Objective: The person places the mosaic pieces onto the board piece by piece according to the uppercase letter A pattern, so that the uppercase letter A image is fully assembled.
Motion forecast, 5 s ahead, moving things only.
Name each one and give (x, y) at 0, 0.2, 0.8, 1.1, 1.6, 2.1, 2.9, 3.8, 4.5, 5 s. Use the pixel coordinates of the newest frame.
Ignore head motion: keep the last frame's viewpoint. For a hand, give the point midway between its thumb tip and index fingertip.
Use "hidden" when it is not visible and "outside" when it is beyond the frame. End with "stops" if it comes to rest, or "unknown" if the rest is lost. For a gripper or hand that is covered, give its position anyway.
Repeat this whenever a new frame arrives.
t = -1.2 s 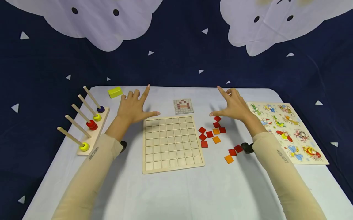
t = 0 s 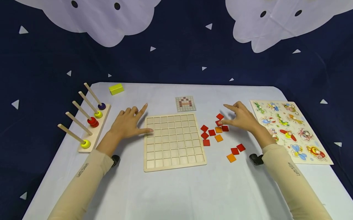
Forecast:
red square mosaic tile: (220, 117) (220, 117) (220, 117) (220, 117) (220, 116) (220, 115) (214, 115) (193, 115) (179, 116) (173, 117)
left hand: (150, 118) (150, 121) (148, 127) stops
right hand: (223, 114) (222, 115) (222, 116) (222, 117) (222, 116) (222, 117) (216, 116) (194, 117) (181, 117) (174, 118)

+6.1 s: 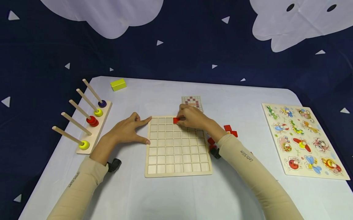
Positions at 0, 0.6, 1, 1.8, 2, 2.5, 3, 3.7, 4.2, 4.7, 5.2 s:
red square mosaic tile: (228, 128) (228, 128) (228, 128) (228, 128) (228, 128) (228, 128) (228, 128) (228, 128) (220, 122) (206, 122) (193, 122)
right hand: (177, 122) (177, 122) (184, 120) (220, 126) (224, 127) (229, 129) (229, 129) (229, 129) (221, 125) (207, 124) (194, 124)

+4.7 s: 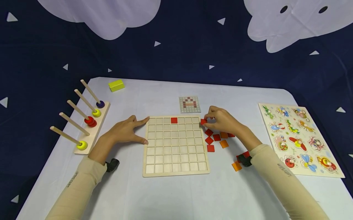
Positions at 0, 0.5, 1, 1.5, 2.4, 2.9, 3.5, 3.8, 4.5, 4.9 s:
red square mosaic tile: (204, 122) (190, 122) (179, 123) (172, 125) (167, 127) stops
right hand: (205, 124) (191, 124) (179, 125) (172, 127) (167, 129) (167, 129) (167, 129) (170, 129) (196, 129) (216, 129)

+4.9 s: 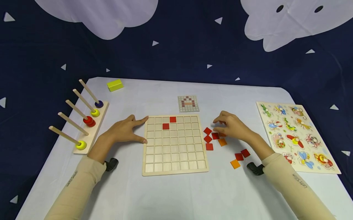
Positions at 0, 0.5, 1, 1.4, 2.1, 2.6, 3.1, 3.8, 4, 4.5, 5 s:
red square mosaic tile: (229, 132) (229, 132) (229, 133) (230, 133) (216, 129) (199, 127) (183, 127) (167, 131) (164, 131) (160, 132) (159, 133)
right hand: (214, 128) (229, 133) (233, 134) (233, 135) (218, 132) (202, 129) (185, 128) (169, 132) (166, 132) (163, 134) (161, 135)

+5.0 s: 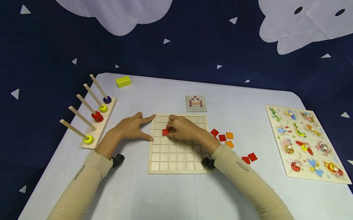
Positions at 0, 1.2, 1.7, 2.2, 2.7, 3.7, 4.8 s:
red square mosaic tile: (253, 157) (253, 157) (253, 157) (253, 157) (253, 157) (243, 151) (212, 144)
right hand: (167, 134) (173, 131) (209, 130) (241, 147) (254, 160) (245, 154) (212, 148)

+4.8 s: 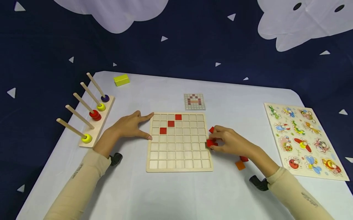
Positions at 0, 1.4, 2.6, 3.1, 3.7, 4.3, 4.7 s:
red square mosaic tile: (210, 142) (182, 142) (168, 140) (164, 138) stops
right hand: (210, 146) (183, 145) (168, 143) (166, 142) (164, 141) (166, 138) (184, 136)

